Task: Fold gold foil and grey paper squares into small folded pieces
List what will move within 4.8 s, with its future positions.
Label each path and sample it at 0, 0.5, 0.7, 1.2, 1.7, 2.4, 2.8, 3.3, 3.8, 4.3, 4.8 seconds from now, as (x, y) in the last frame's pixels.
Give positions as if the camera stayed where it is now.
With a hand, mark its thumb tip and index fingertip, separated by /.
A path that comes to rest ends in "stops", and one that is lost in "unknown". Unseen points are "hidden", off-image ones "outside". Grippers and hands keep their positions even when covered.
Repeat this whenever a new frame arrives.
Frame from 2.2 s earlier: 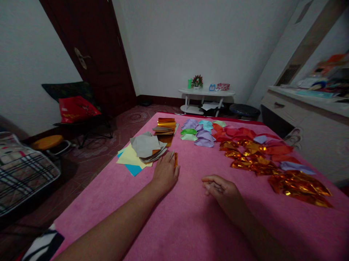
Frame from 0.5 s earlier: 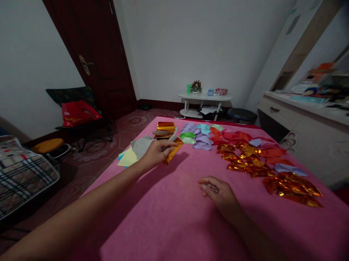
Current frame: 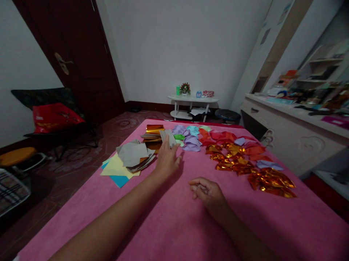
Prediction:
gold foil paper square with grey back: (168, 139) (168, 138) (168, 138) (168, 137) (177, 133) (187, 174) (198, 168) (193, 180) (193, 178) (191, 178) (192, 173)
left hand: (180, 156)/(180, 146) (187, 173)/(191, 167) (187, 172)/(191, 165) (175, 154)/(177, 149) (178, 144)/(179, 137) (184, 176)/(182, 164) (176, 164)/(179, 158) (177, 177)/(187, 171) (174, 192)/(189, 182) (187, 175)/(185, 181) (185, 172)/(180, 179)
right hand: (193, 187)/(189, 186) (221, 166)/(217, 155) (222, 166)/(217, 159) (212, 168)/(206, 165) (211, 167)/(206, 162) (203, 177)/(192, 174) (212, 168)/(211, 166) (200, 173)/(200, 164) (209, 204)/(197, 184) (200, 187)/(200, 185) (203, 175)/(202, 176)

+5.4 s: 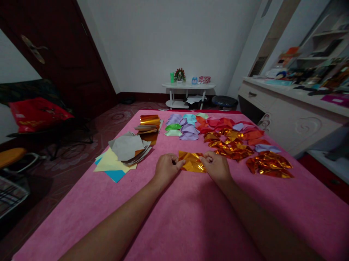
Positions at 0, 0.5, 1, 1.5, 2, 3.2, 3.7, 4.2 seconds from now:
gold foil paper square with grey back: (192, 162) (191, 162) (185, 163) (185, 162) (185, 163) (184, 166) (182, 167) (177, 165)
left hand: (184, 161)/(177, 168) (184, 165)/(177, 151) (180, 158)/(179, 154) (178, 157)/(175, 149) (179, 155)/(175, 155) (178, 164)/(179, 162) (176, 164)/(178, 162) (213, 196)/(204, 160)
right hand: (201, 158)/(205, 163) (196, 158)/(202, 151) (190, 155)/(192, 153) (193, 153)/(196, 149) (191, 154)/(194, 157) (181, 160)/(184, 146) (178, 184)/(182, 159) unknown

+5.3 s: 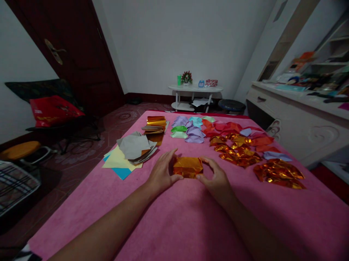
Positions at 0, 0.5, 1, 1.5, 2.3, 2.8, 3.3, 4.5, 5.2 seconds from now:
left hand: (185, 178)/(177, 149) (176, 170)/(182, 172) (172, 170)/(179, 171) (174, 174)/(180, 176) (171, 174)/(180, 175) (173, 174)/(179, 174) (176, 172)/(176, 173) (180, 181)/(182, 181) (179, 178)/(177, 182)
right hand: (200, 174)/(200, 158) (205, 172)/(199, 172) (205, 173)/(196, 161) (207, 170)/(201, 161) (208, 174)/(199, 164) (195, 188)/(186, 176) (195, 173)/(193, 178) (192, 181)/(188, 166) (190, 174)/(188, 178)

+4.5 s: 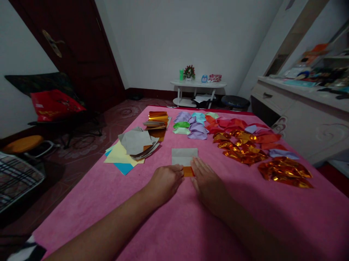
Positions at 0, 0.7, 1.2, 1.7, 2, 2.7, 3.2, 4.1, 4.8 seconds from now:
gold foil paper square with grey back: (184, 163) (186, 162) (187, 161) (188, 164) (191, 171) stops
left hand: (183, 178)/(185, 178) (182, 174)/(179, 178) (174, 169)/(174, 169) (185, 179)/(186, 186) (178, 177)/(184, 188) (185, 182)/(189, 183) (185, 182)/(189, 183) (187, 182)/(185, 182) (185, 180)/(185, 181)
right hand: (195, 177)/(191, 163) (193, 170)/(191, 174) (197, 172)/(197, 177) (189, 183)/(190, 189) (199, 169)/(194, 171) (196, 177)/(190, 180) (194, 188)/(190, 191) (196, 190)/(195, 194) (195, 189)/(194, 193)

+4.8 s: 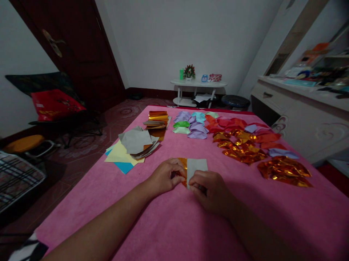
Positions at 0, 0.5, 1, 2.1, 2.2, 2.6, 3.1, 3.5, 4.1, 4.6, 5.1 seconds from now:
gold foil paper square with grey back: (191, 170) (192, 170) (191, 170) (194, 177) (194, 177) (194, 177) (187, 174) (184, 175) (182, 180) (181, 182) (182, 186)
left hand: (185, 179)/(185, 180) (182, 174)/(185, 178) (189, 181)/(185, 178) (187, 179)/(183, 169) (187, 179)/(185, 169) (186, 176)/(189, 178) (178, 165)/(184, 163) (176, 163)/(182, 159) (179, 165)/(183, 161) (178, 166)/(184, 163) (180, 170)/(183, 169)
right hand: (195, 188)/(194, 191) (193, 191)/(192, 195) (193, 187)/(191, 192) (203, 169)/(197, 168) (203, 169)/(197, 168) (202, 169)/(196, 165) (200, 171)/(194, 164) (195, 177)/(191, 181) (195, 175)/(190, 174) (195, 177)/(189, 181) (194, 179)/(189, 183)

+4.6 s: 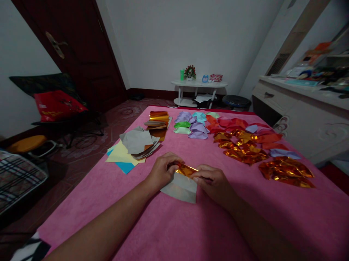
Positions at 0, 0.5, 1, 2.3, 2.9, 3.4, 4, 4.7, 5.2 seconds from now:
gold foil paper square with grey back: (182, 182) (183, 186) (188, 178) (186, 178) (184, 168) stops
left hand: (178, 166)/(185, 163) (180, 170)/(183, 169) (184, 173)/(184, 172) (187, 179)/(189, 173) (184, 180)/(191, 178) (179, 184)/(188, 184) (190, 192)/(189, 194) stops
right hand: (195, 177)/(190, 181) (195, 179)/(190, 183) (199, 172)/(190, 169) (200, 178)/(194, 181) (200, 178)/(194, 182) (196, 177)/(193, 180) (195, 177)/(194, 182) (196, 180)/(198, 183) (196, 180)/(198, 183)

